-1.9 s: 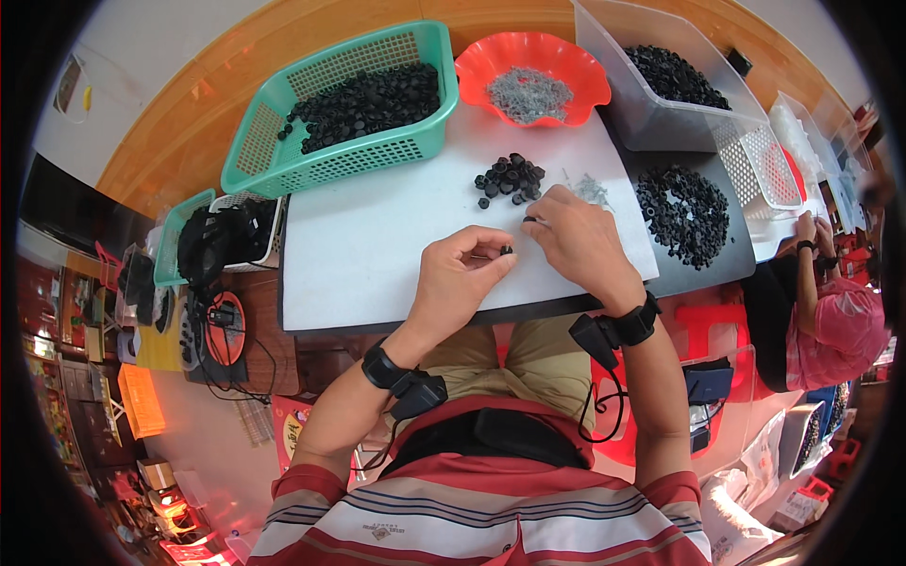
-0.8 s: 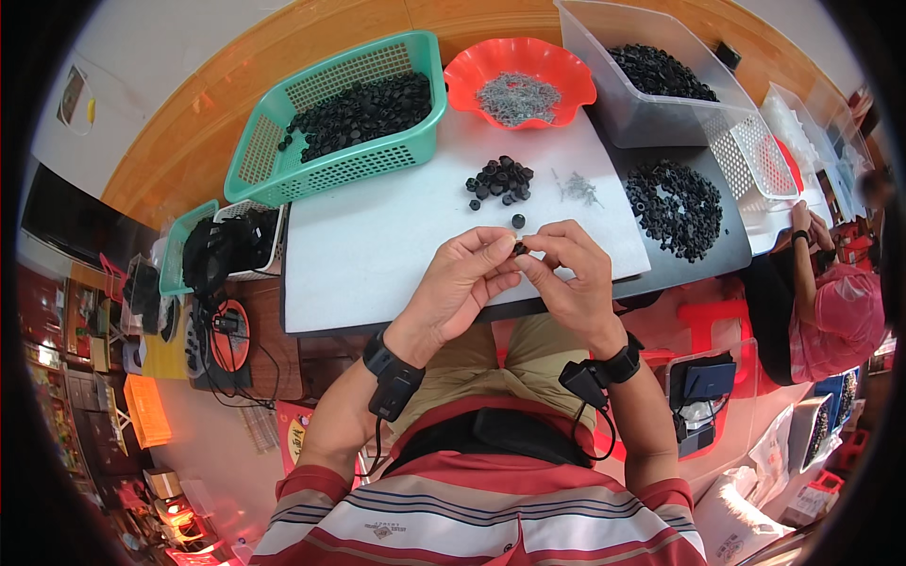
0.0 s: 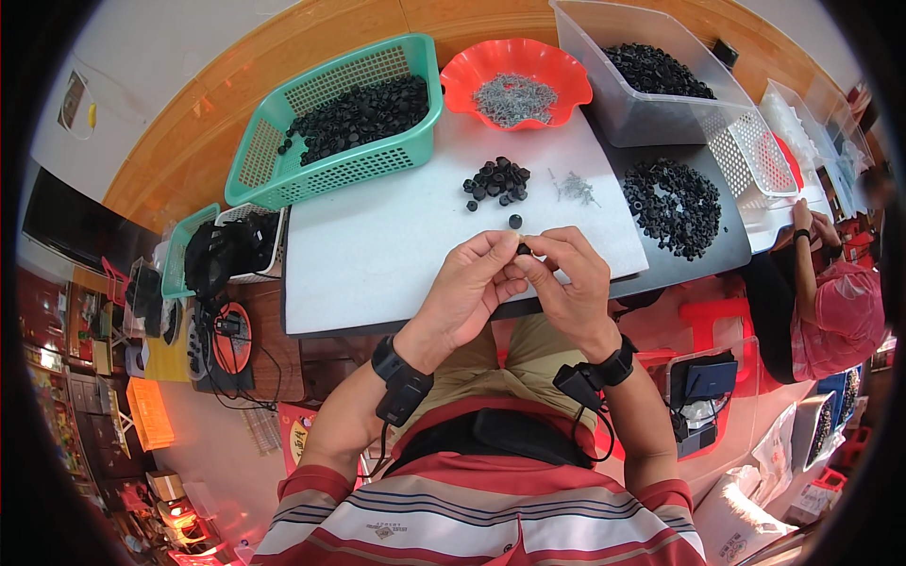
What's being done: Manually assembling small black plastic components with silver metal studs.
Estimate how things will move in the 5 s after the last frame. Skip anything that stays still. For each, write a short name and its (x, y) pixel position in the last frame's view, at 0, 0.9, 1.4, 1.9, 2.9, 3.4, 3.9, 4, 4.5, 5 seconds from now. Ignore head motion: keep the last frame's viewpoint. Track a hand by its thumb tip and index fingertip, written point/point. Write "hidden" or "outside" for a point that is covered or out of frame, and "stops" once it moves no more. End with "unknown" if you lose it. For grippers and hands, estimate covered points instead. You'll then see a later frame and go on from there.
small black plastic insert: (524, 249) (561, 238) (564, 235) (566, 234) (544, 242) (524, 244) stops
round black plastic cap: (515, 221) (515, 221) (522, 228) (517, 229) (506, 233) (510, 239) (516, 242) stops
silver metal stud: hidden (553, 235) (556, 234) (558, 234) (534, 240) (517, 241) hidden hidden hidden hidden
left hand: (505, 235)/(520, 243) (514, 235)/(503, 209) (518, 237)/(517, 220) (522, 245)/(524, 237) (488, 232)/(496, 222) (489, 236)/(499, 227) (498, 244)/(509, 233) (499, 245)/(509, 234) stops
right hand: (519, 262)/(525, 239) (555, 246)/(566, 234) (563, 241)/(565, 237) (565, 242)/(567, 237) (543, 248)/(545, 240) (520, 253)/(526, 240) stops

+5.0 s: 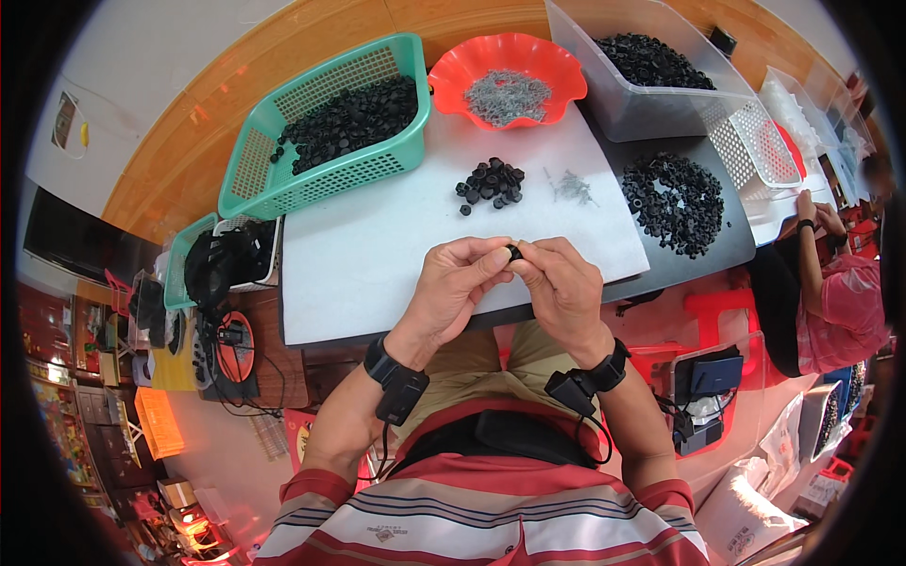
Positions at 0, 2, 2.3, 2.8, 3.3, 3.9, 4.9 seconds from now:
small black plastic insert: (515, 253) (522, 266) (522, 271) (455, 194) hidden hidden hidden
round black plastic cap: (512, 252) (521, 266) (522, 271) (455, 194) hidden hidden hidden
small black plastic insert: (464, 209) (464, 209) (464, 209) (464, 209) (464, 209) (469, 209) (497, 239)
left hand: (498, 254)/(507, 243) (510, 265)/(513, 256) (514, 268)/(510, 253) (452, 206)/(445, 196) (374, 142)/(367, 124) (471, 220)/(468, 202) (504, 241)/(507, 239)
right hand: (514, 263)/(521, 245) (518, 279)/(522, 252) (516, 282)/(518, 258) (522, 274)/(529, 246) (548, 231)/(550, 216) (571, 200)/(568, 190) (550, 195)/(557, 173)

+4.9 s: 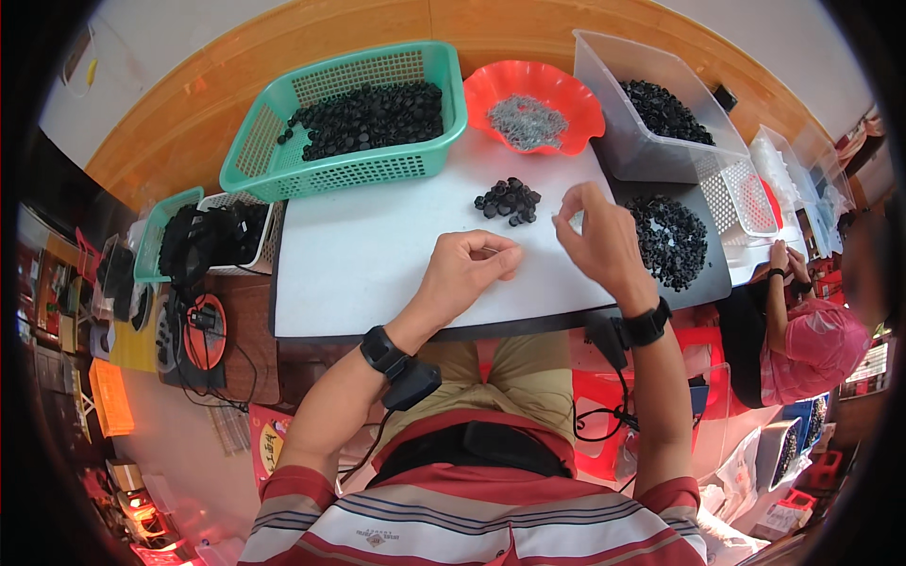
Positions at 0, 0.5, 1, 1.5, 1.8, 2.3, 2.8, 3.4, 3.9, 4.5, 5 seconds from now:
small black plastic insert: (509, 255) (526, 274) (534, 273) (531, 282) (535, 286) (537, 293) (537, 292) (541, 290) (543, 281) (542, 275) (565, 264)
silver metal stud: hidden hidden (542, 265) (539, 278) (543, 286) (543, 293) hidden hidden hidden hidden (556, 261)
left hand: (516, 258)/(515, 256) (527, 252)/(536, 267) (527, 260)/(538, 266) (529, 292)/(528, 266) (533, 295)/(531, 270) (533, 304)/(534, 280) (535, 303)/(535, 288) (537, 295)/(536, 286) (533, 274)/(536, 261) (530, 266)/(533, 263) (488, 228)/(487, 209)
right hand: (561, 220)/(570, 201) (540, 272)/(544, 263) (546, 274)/(546, 262) (548, 287)/(551, 281) (550, 297)/(555, 290) (551, 304)/(555, 298) (548, 295)/(545, 283) (541, 306)/(539, 274) (536, 292)/(545, 268) (536, 286)/(545, 262) (563, 273)/(567, 255)

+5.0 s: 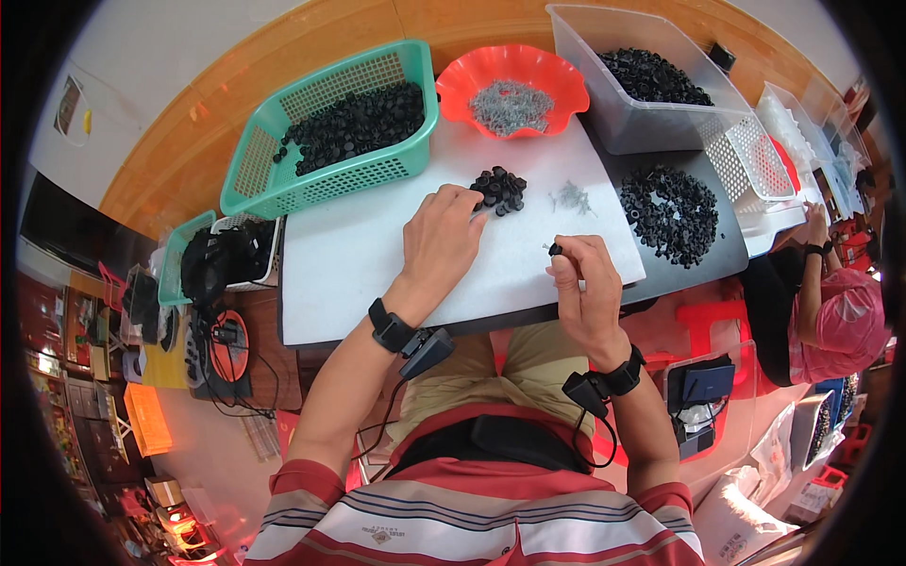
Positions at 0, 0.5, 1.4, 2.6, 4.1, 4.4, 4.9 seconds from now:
small black plastic insert: (555, 250) (558, 249) (542, 250) (519, 264) (528, 273) stops
round black plastic cap: hidden (482, 216) (481, 231) (510, 261) (525, 271) stops
left hand: (479, 219)/(476, 200) (482, 225)/(484, 208) (483, 244)/(484, 227) (491, 261)/(508, 248) (509, 272)/(523, 261) (517, 275)/(528, 262) (523, 282)/(531, 269)
right hand: (555, 259)/(558, 240) (559, 257)/(559, 240) (543, 260)/(544, 242) (519, 273)/(519, 254) (532, 283)/(534, 259) (533, 283)/(536, 261) (529, 288)/(537, 272)

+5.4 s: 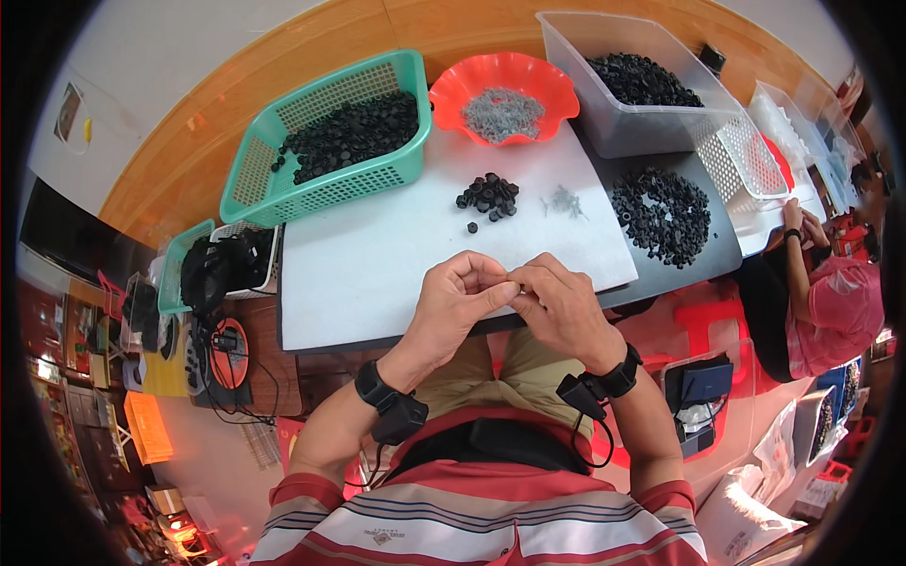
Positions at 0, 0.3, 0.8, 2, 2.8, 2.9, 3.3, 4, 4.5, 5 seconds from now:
small black plastic insert: (521, 289) (420, 181) hidden hidden hidden hidden hidden hidden hidden hidden
round black plastic cap: (521, 289) (420, 181) hidden hidden hidden hidden hidden hidden hidden hidden
small black plastic insert: (471, 226) (471, 226) (471, 226) (476, 234) hidden hidden hidden hidden hidden (486, 249)
silver metal stud: hidden hidden hidden hidden (525, 245) (527, 247) (534, 256) (543, 233) (561, 238) (528, 256)
silver metal stud: hidden hidden hidden hidden hidden hidden (534, 256) (538, 230) (534, 236) (534, 236)
left hand: (512, 287)/(504, 273) (421, 191)/(410, 185) (407, 194)/(400, 182) (476, 243)/(476, 232) (518, 253)/(521, 238) (517, 254)/(521, 243) (526, 256)/(525, 255) (532, 234)/(518, 240) (502, 250)/(497, 229) (488, 258)/(478, 229)
right hand: (508, 302)/(508, 278) (525, 274)/(531, 256) (554, 232)/(555, 226) (552, 222)/(556, 216) (527, 260)/(534, 240) (528, 261)/(536, 241) (537, 264)/(545, 244) (556, 255)/(543, 230) (569, 245)/(560, 235) (533, 264)/(530, 253)

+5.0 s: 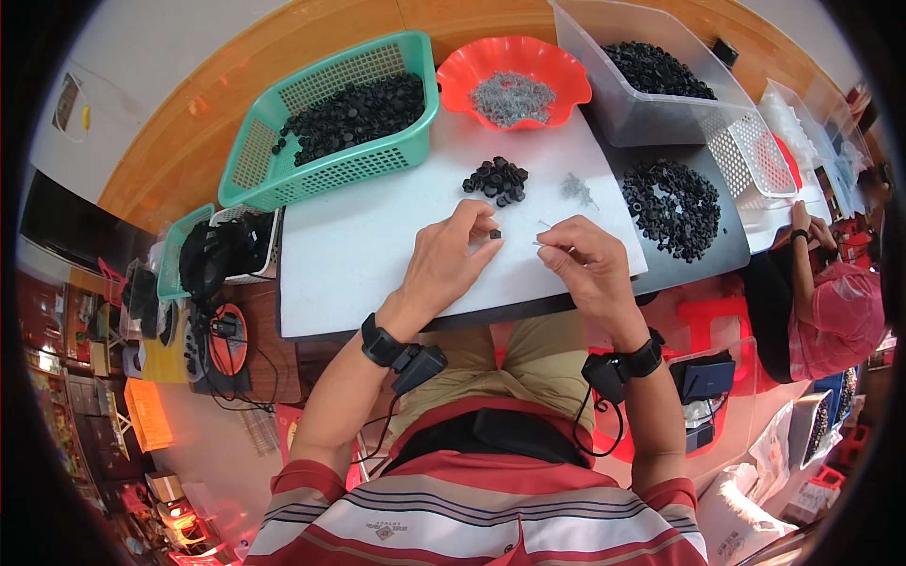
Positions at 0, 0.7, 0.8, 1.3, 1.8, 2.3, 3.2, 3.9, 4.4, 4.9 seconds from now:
small black plastic insert: (495, 235) (519, 257) (519, 257) (520, 265) (522, 268) (527, 264) (537, 256) (557, 249) stops
silver metal stud: (538, 243) (525, 255) (526, 257) hidden hidden hidden hidden (549, 244) stops
left hand: (497, 244)/(487, 214) (519, 267)/(511, 236) (519, 267)/(513, 238) (520, 274)/(519, 243) (522, 277)/(510, 245) (530, 275)/(524, 242) (526, 250)/(526, 244) (472, 190)/(461, 179) (466, 203)/(464, 181) (466, 210)/(464, 195)
right hand: (543, 252)/(541, 240) (533, 264)/(528, 254) (534, 266)/(529, 255) (532, 273)/(525, 260) (538, 284)/(521, 254) (526, 281)/(525, 252) (531, 263)/(539, 245) (547, 262)/(560, 245) stops

